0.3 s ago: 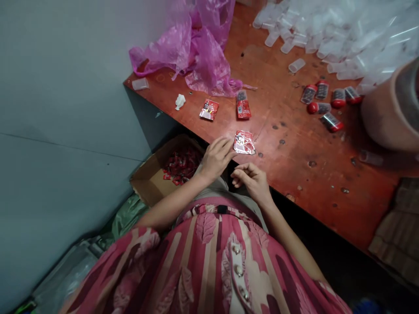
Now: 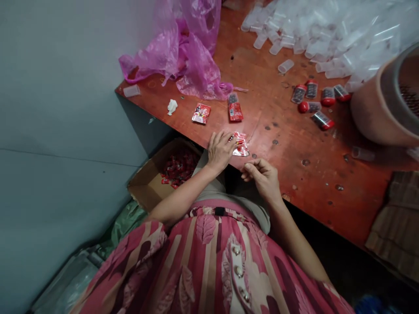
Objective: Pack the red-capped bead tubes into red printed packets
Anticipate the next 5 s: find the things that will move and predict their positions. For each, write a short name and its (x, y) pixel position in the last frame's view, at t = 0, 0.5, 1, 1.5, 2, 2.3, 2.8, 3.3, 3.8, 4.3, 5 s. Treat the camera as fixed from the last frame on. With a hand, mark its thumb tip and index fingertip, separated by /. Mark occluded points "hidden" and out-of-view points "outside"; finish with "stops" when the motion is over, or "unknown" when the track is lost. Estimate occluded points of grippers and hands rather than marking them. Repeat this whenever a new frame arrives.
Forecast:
red printed packet: (240, 145) (248, 142) (228, 139) (225, 134) (226, 145) (227, 145) (236, 148) (243, 144) (247, 143) (250, 143) (245, 143)
red-capped bead tube: (323, 120) (323, 120) (307, 131) (292, 140) (279, 148) (278, 151) (247, 165) (249, 160) (250, 159) (253, 160) (249, 159)
red-capped bead tube: (299, 93) (299, 93) (299, 93) (284, 105) (287, 130) stops
red-capped bead tube: (310, 106) (310, 106) (305, 119) (300, 132) (295, 145) (302, 148) stops
left hand: (238, 145)/(241, 140) (245, 144)/(244, 141) (231, 140)/(228, 144) (228, 137)/(224, 141) (228, 139)/(226, 145) (228, 145)/(228, 147) (238, 148)/(238, 152) (251, 153)/(249, 153) (255, 154)/(252, 153) (258, 155)/(255, 156) (253, 154)/(250, 160)
right hand: (247, 163)/(246, 166) (253, 141)/(257, 132) (308, 94)/(313, 89) (291, 92)/(293, 87) (287, 142)/(291, 139) (270, 155)/(274, 156) (247, 170)/(245, 168) (249, 168)/(248, 164) (251, 165)/(249, 163) (253, 165)/(251, 167) (252, 162)/(250, 168)

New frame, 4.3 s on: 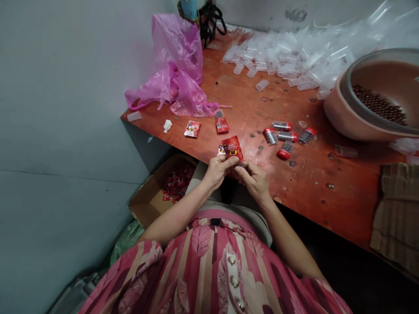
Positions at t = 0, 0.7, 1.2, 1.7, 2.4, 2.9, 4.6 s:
red printed packet: (232, 149) (228, 150) (225, 151) (222, 154) (212, 159) hidden hidden
red-capped bead tube: (238, 165) (235, 162) (229, 162) (222, 164) (201, 169) hidden hidden
red-capped bead tube: (270, 136) (270, 136) (270, 136) (270, 136) (270, 136) (270, 136) (254, 144)
left hand: (238, 158)/(239, 160) (235, 158)/(235, 165) (228, 158)/(231, 165) (225, 160)/(227, 163) (214, 168)/(220, 171) (186, 173)/(184, 168) (215, 150)/(216, 154)
right hand: (237, 168)/(237, 171) (236, 166)/(237, 173) (230, 168)/(230, 170) (230, 169)/(234, 166) (221, 169)/(229, 169) (221, 168)/(227, 167) (254, 147)/(253, 152)

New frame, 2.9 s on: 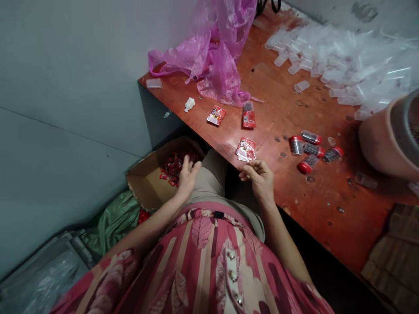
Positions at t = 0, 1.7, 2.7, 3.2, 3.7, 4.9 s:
red printed packet: (246, 149) (238, 151) (247, 146) (250, 147) (250, 148) (259, 164)
red-capped bead tube: (296, 146) (280, 150) (256, 161) (254, 163) (250, 166) hidden
left hand: (202, 161)/(199, 155) (240, 146)/(238, 150) (254, 150)/(247, 155) (256, 154)/(252, 158) (255, 155)/(251, 165) (254, 162)/(250, 166)
right hand: (243, 166)/(248, 166) (283, 153)/(280, 158) (265, 164)/(257, 166) (258, 166)/(255, 162) (259, 167)/(256, 166) (257, 154)/(261, 153)

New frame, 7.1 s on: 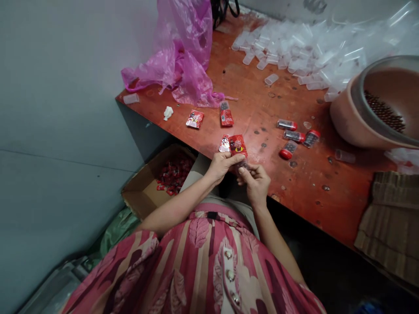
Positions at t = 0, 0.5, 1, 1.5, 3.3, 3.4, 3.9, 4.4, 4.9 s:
red printed packet: (237, 147) (232, 145) (230, 146) (222, 155) hidden hidden hidden hidden hidden
red printed packet: hidden hidden hidden hidden (236, 158) (236, 157) (229, 150) (233, 148) (237, 148)
red-capped bead tube: (241, 164) (236, 161) (234, 163) (226, 166) hidden hidden hidden hidden hidden
red-capped bead tube: (288, 150) (288, 150) (288, 150) (288, 150) (288, 150) (288, 150) (284, 152) (240, 165) (243, 165)
left hand: (245, 156)/(242, 161) (238, 154)/(238, 158) (232, 154)/(234, 160) (226, 157)/(226, 162) (238, 157)/(233, 162) (238, 156)/(234, 160) (230, 144)/(229, 149) (234, 145)/(232, 150) (242, 153)/(240, 157)
right hand: (242, 168)/(245, 168) (239, 168)/(240, 164) (237, 168)/(239, 165) (228, 170)/(232, 168) (251, 151)/(250, 147) (268, 150)/(264, 145) (283, 155)/(279, 151) (243, 166)/(240, 167) (245, 166)/(244, 164)

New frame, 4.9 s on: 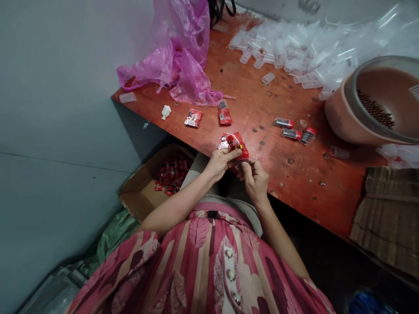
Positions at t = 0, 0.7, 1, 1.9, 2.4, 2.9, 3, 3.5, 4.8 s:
red printed packet: (237, 146) (237, 143) (239, 144) (231, 146) (229, 150) (229, 155) (229, 155) (210, 157) hidden
red printed packet: hidden hidden hidden hidden hidden hidden hidden (228, 145) (240, 148)
red-capped bead tube: (243, 162) (243, 161) (243, 165) (235, 161) (232, 164) hidden hidden hidden hidden
left hand: (242, 150)/(239, 155) (244, 151)/(240, 158) (244, 154)/(242, 163) (235, 154)/(235, 162) (237, 161)/(231, 169) (237, 164)/(236, 171) (236, 165)/(235, 171) (213, 162)/(213, 167) unknown
right hand: (245, 164)/(244, 162) (243, 161)/(242, 159) (248, 160)/(248, 159) (240, 165)/(240, 157) (237, 168)/(239, 163) (237, 169)/(239, 166) (236, 168)/(239, 166) (222, 168)/(226, 163) (242, 145)/(243, 139)

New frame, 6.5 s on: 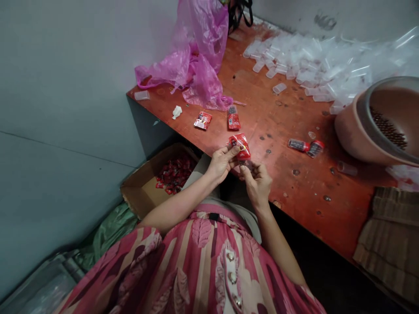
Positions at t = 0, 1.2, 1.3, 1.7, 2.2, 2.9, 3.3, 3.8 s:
red printed packet: (239, 147) (234, 152) (223, 153) hidden hidden hidden hidden hidden
red-capped bead tube: (299, 146) (299, 146) (299, 146) (299, 146) (299, 146) (296, 143) (277, 142) (242, 162)
left hand: (241, 148)/(239, 151) (240, 161)/(239, 164) (223, 160)/(225, 162) (225, 157)/(224, 151) (235, 146)/(238, 145) (241, 155)/(235, 160) (231, 143)/(229, 148) (236, 142)/(233, 149)
right hand: (243, 168)/(247, 162) (241, 165)/(244, 162) (236, 164)/(239, 162) (243, 163)/(244, 163) (250, 154)/(250, 152) (297, 136)/(305, 144) (276, 142)/(280, 140) (242, 165)/(246, 162)

